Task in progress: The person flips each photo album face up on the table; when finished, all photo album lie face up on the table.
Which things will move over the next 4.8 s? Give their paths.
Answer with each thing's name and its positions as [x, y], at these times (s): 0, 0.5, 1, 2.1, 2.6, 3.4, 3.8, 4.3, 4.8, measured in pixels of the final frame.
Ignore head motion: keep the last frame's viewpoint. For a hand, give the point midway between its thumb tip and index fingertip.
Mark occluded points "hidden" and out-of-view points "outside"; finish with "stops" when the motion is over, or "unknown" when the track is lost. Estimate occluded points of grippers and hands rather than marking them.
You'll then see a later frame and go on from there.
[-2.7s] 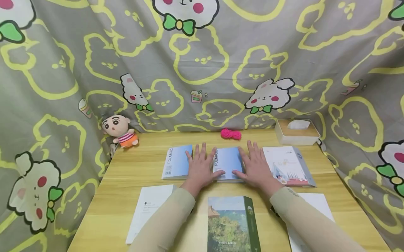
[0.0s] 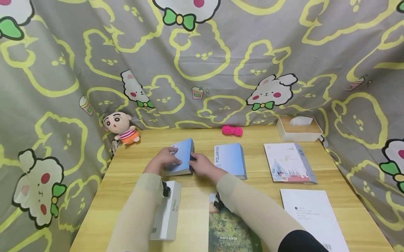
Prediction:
left hand: [179, 156] [183, 156] [185, 153] [185, 144] [186, 146] [184, 145] [185, 145] [182, 146] [179, 145]

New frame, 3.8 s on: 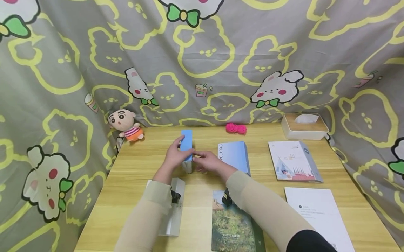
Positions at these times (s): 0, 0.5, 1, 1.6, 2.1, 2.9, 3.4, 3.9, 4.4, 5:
left hand: [188, 142] [186, 143] [183, 143] [179, 148] [177, 155] [177, 156] [187, 149] [215, 146] [229, 160] [231, 162]
right hand: [192, 156] [191, 159] [192, 158] [194, 162] [193, 166] [193, 167] [215, 152] [247, 148] [244, 156] [247, 153]

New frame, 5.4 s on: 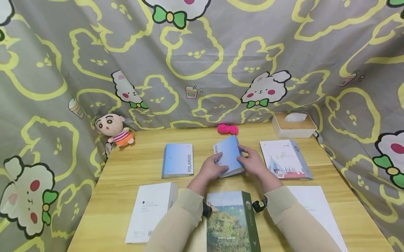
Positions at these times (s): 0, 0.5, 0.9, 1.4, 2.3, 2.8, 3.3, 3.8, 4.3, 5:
left hand: [226, 160] [227, 160] [229, 150] [232, 149] [230, 149] [229, 149] [224, 151] [221, 158] [223, 163] [262, 157]
right hand: [239, 151] [240, 152] [240, 152] [238, 152] [235, 160] [235, 155] [233, 158] [233, 162] [235, 163] [289, 151]

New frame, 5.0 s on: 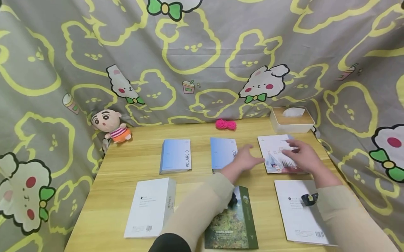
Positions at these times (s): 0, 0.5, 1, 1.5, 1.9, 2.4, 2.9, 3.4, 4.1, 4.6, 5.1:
photo album with castle illustration: [282, 153] [282, 153] [285, 154] [285, 148] [285, 148] [284, 146] [282, 146] [280, 145] [275, 144] [275, 145] [276, 151]
left hand: [259, 153] [284, 169] [287, 172] [284, 167] [291, 153] [291, 153] [290, 149] [287, 148] [281, 148] [279, 149] [273, 154]
right hand: [286, 146] [302, 154] [302, 153] [301, 144] [299, 144] [296, 143] [293, 142] [290, 144] [284, 159] [288, 151] [288, 158]

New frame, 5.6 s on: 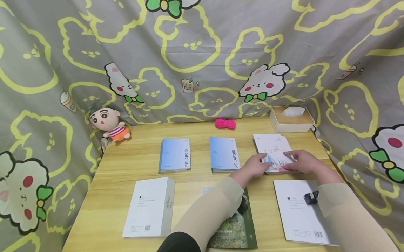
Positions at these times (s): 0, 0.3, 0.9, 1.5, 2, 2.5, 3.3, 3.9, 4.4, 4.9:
thick white photo album: [150, 206] [150, 206] [150, 206] [150, 206] [152, 207] [161, 205] [167, 202] [167, 202] [167, 202] [163, 203]
left hand: [270, 159] [263, 156] [194, 165] [142, 195] [150, 198] [155, 198] [161, 191] [162, 188] [168, 190] [161, 192]
right hand: [287, 161] [287, 161] [227, 176] [170, 204] [166, 206] [173, 200] [174, 195] [176, 195] [172, 204] [173, 200]

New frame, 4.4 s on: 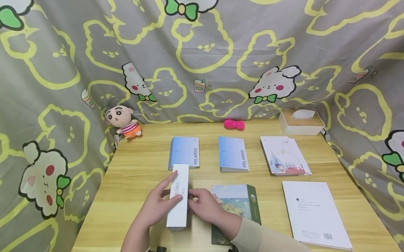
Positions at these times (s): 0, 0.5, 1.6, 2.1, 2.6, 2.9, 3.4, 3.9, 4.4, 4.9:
green landscape painting photo album: [235, 213] [235, 213] [235, 213] [235, 213] [235, 213] [235, 213] [241, 213] [243, 211] [250, 209] [248, 207]
left hand: [179, 185] [172, 187] [160, 191] unknown
right hand: [183, 199] [184, 195] [184, 201] [183, 207] [215, 197] [248, 193] [254, 196] [257, 191] [260, 187] [256, 191]

